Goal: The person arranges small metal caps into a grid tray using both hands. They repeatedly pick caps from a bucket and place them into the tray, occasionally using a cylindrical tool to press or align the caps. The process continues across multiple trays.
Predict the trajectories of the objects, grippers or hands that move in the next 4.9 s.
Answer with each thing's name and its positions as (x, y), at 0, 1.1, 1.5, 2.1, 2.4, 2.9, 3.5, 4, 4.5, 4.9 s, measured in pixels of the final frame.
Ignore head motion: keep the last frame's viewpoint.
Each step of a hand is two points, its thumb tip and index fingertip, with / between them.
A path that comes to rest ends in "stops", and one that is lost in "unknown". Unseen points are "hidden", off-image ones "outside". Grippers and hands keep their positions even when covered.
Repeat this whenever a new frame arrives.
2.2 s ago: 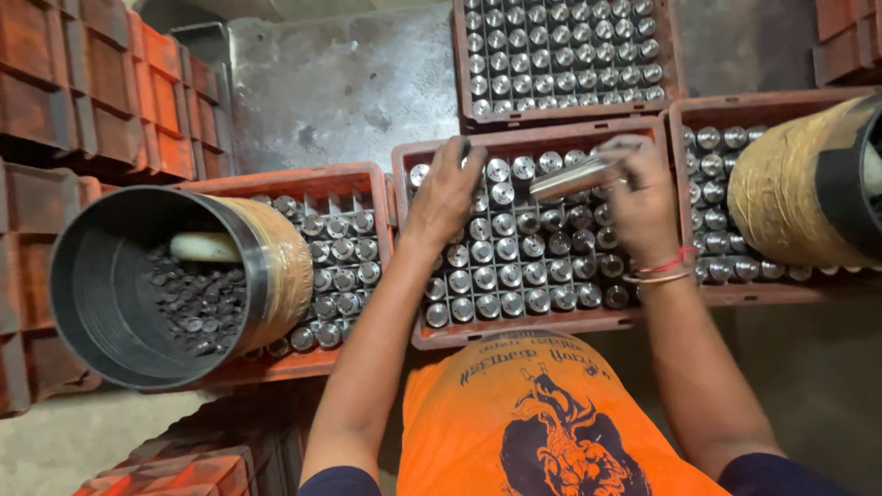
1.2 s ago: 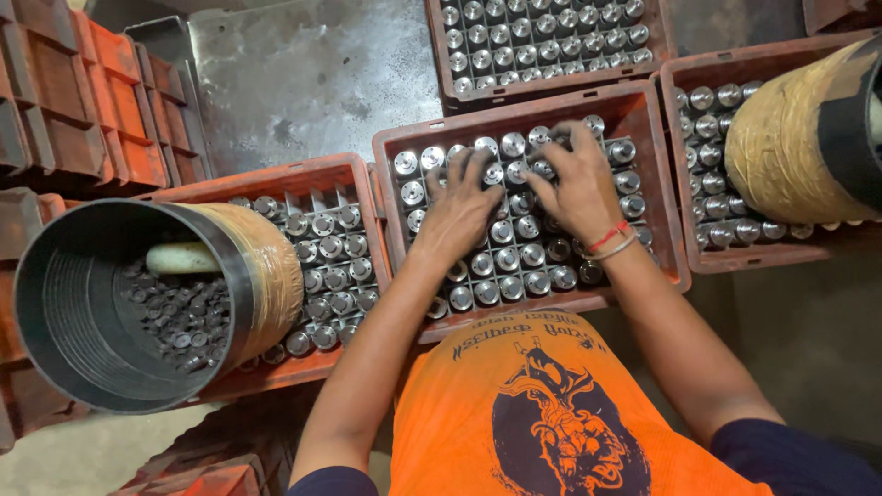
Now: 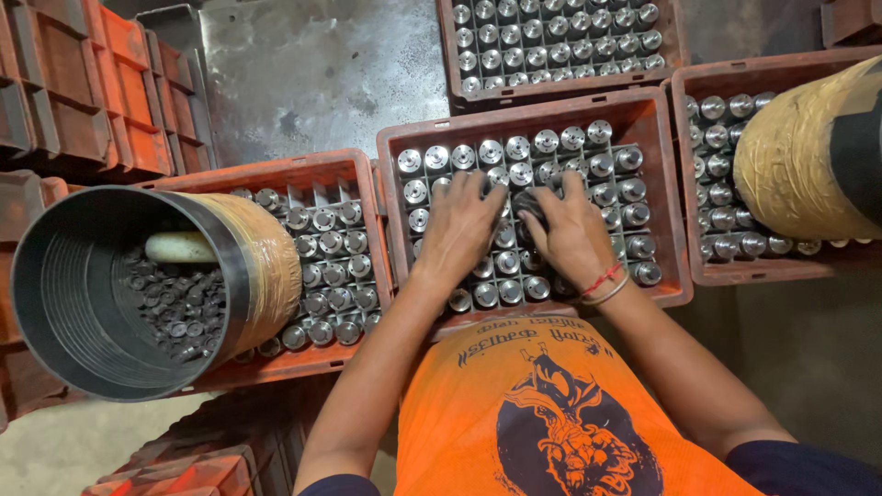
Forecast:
shiny steel cylinder: hidden hidden hidden (598, 163) (660, 163) (596, 163) hidden hidden hidden hidden
shiny steel cylinder: hidden hidden hidden hidden hidden hidden (618, 156) (670, 158) (621, 156) (629, 158)
left hand: (486, 211)/(493, 192) (452, 210)/(455, 203) (474, 248)/(477, 237) (465, 236)/(502, 226) (484, 236)/(484, 218) (483, 237)/(487, 229) (593, 189)/(598, 180) (600, 165)/(570, 151) (593, 194)/(601, 181) (584, 214)/(598, 207)
right hand: (525, 215)/(533, 191) (593, 185)/(594, 171) (548, 222)/(557, 194) (596, 168)/(608, 155) (692, 151)/(672, 139) (589, 177)/(598, 152) (616, 164)/(623, 147) (634, 149)/(638, 131) (619, 161)/(624, 149) (621, 200)/(636, 171)

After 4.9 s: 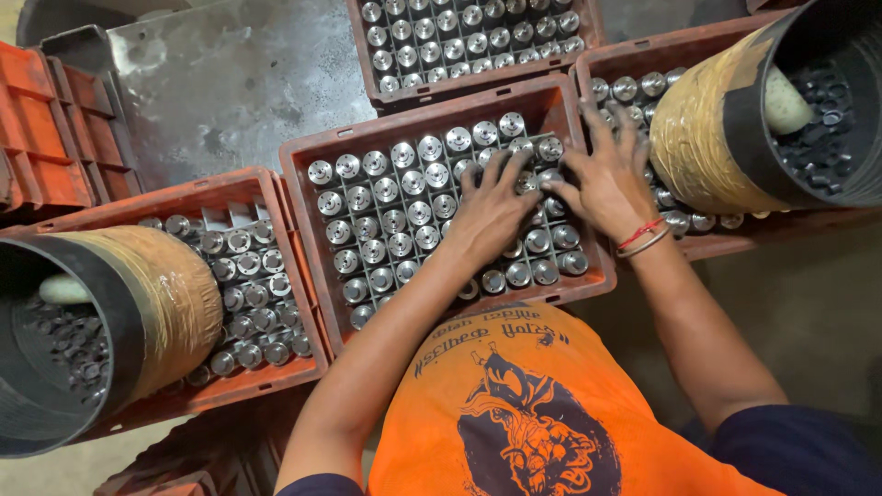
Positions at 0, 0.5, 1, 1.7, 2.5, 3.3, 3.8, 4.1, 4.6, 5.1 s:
shiny steel cylinder: (550, 180) (547, 175) (620, 149) (554, 175) stops
shiny steel cylinder: hidden hidden hidden hidden hidden hidden hidden (565, 234) (611, 230) (581, 240)
left hand: (519, 206)/(533, 198) (505, 156)/(513, 159) (536, 216)/(543, 201) (541, 239)/(541, 220) (542, 246)/(548, 233) (503, 243)/(504, 238) (512, 292)/(514, 259) (534, 254)/(542, 225) (519, 241)/(520, 233) (462, 244)/(484, 240)
right hand: (554, 188)/(566, 158) (548, 185)/(557, 166) (603, 147)/(594, 132) (555, 191)/(560, 166) (563, 217)/(571, 197) (552, 209)/(568, 172) (576, 214)/(581, 204) (560, 251)/(578, 224) (620, 240)/(644, 216) (565, 249)/(582, 220)

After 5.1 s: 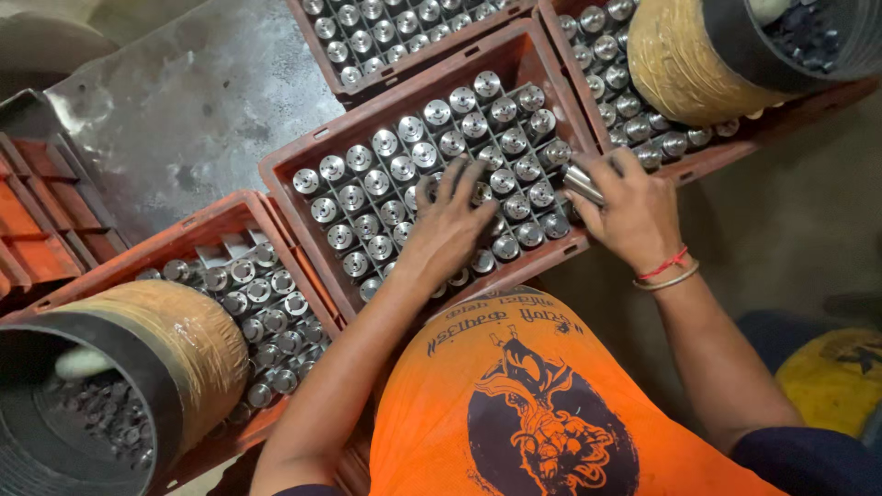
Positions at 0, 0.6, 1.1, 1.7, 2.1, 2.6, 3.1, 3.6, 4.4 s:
shiny steel cylinder: (584, 185) (566, 184) (569, 184) (569, 184) (569, 184) (569, 184) (569, 184) hidden hidden
shiny steel cylinder: hidden hidden (582, 209) (578, 207) (635, 191) (582, 204) (578, 209) hidden hidden
left hand: (464, 220)/(484, 211) (445, 175)/(453, 172) (490, 229)/(502, 211) (451, 239)/(467, 223) (432, 227)/(439, 213) (460, 240)/(460, 228) (421, 258)/(442, 238) (427, 252)/(430, 235) (451, 258)/(417, 229)
right hand: (569, 199)/(579, 165) (564, 192)/(574, 175) (587, 225)/(594, 188) (584, 219)/(588, 195) (668, 181)/(657, 162) (580, 221)/(589, 196) (570, 230)/(595, 199) (557, 229)/(559, 212) (584, 160)/(565, 184)

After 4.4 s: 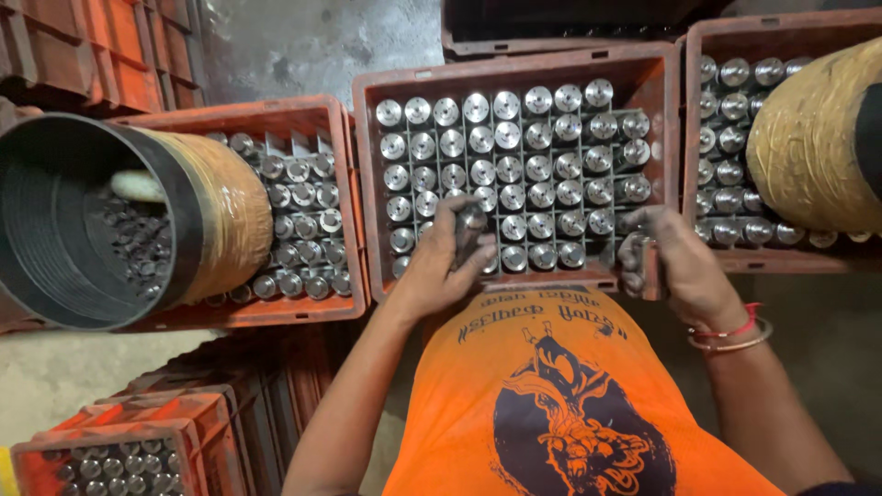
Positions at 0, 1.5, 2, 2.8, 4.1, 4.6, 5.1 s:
left hand: (488, 243)/(469, 202) (529, 237)/(508, 211) (519, 261)/(522, 252) (486, 215)/(499, 226) (442, 240)/(429, 235) (427, 230)/(426, 222) (450, 229)/(427, 209)
right hand: (658, 208)/(627, 223) (570, 263)/(580, 244) (607, 228)/(601, 219) (545, 267)/(561, 247) (519, 258)/(546, 245) (470, 262)/(484, 245) (476, 269)/(484, 238)

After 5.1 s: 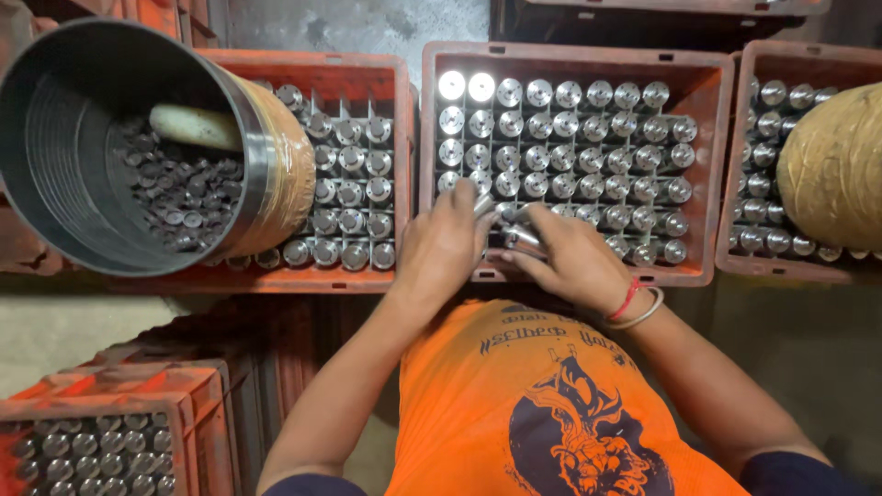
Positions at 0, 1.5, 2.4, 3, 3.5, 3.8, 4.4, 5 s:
left hand: (490, 213)/(467, 190) (461, 221)/(458, 210) (441, 246)/(432, 238) (449, 245)/(442, 228) (464, 231)/(456, 212) (780, 262)/(832, 221) outside (530, 208)/(516, 177)
right hand: (511, 256)/(521, 226) (503, 228)/(506, 205) (496, 241)/(495, 221) (483, 261)/(482, 234) (557, 254)/(560, 222) (765, 306)/(801, 283) (863, 332)/outside (758, 292)/(767, 278)

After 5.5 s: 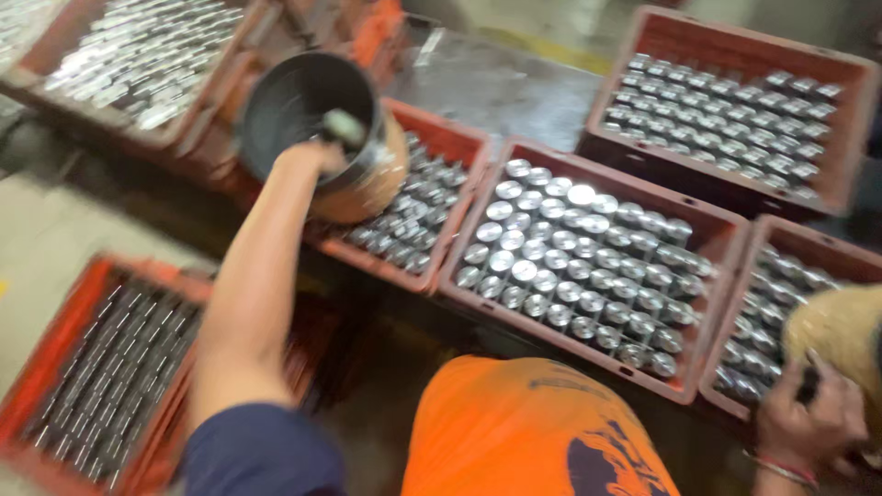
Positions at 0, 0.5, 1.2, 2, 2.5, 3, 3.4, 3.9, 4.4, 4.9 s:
handful of small black caps: hidden hidden hidden (335, 168) (415, 246) (469, 329) (469, 307) stops
left hand: (345, 181)/(326, 161) (365, 191)/(362, 168) (367, 178)/(361, 169) (349, 135)/(333, 147) (427, 215)/(437, 240) (499, 312)/(486, 335) (484, 306)/(470, 299) (489, 305)/(477, 318) (492, 272)/(491, 301) (488, 280)/(488, 307)
right hand: (799, 368)/(805, 361) (804, 368)/(818, 368) (803, 370)/(817, 374) (801, 377)/(815, 379) (616, 303)/(620, 281) (520, 243)/(523, 249) (534, 183)/(536, 184) (541, 211)/(532, 189) (489, 276)/(491, 260) (498, 276)/(498, 270)

